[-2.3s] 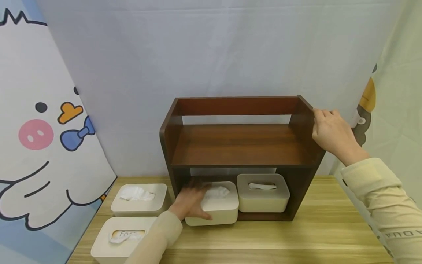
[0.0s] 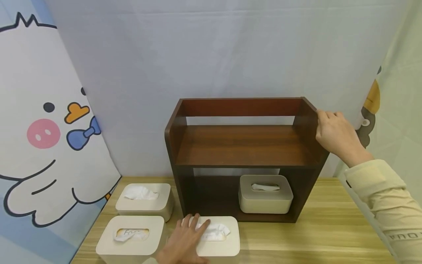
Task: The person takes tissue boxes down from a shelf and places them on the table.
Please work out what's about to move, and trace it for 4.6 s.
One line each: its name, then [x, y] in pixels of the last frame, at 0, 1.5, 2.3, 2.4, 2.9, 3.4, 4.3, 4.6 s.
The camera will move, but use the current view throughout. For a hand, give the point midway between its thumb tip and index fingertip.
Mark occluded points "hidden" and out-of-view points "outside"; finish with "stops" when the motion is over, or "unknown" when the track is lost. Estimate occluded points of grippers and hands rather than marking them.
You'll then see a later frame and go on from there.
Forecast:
left hand: [207, 234] [228, 207] [250, 185] [250, 183] [253, 186] [252, 188] [255, 191] [255, 191]

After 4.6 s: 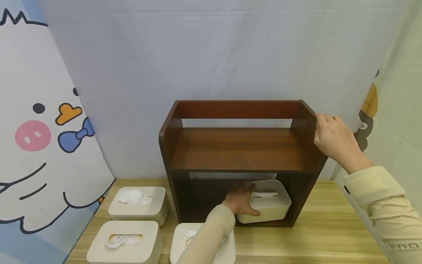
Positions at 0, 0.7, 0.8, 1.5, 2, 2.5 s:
cream tissue box: [263, 200] [265, 207] [266, 209] [276, 230] [282, 242] [282, 246]
left hand: [252, 195] [253, 203] [253, 205] [262, 224] [267, 236] [266, 239]

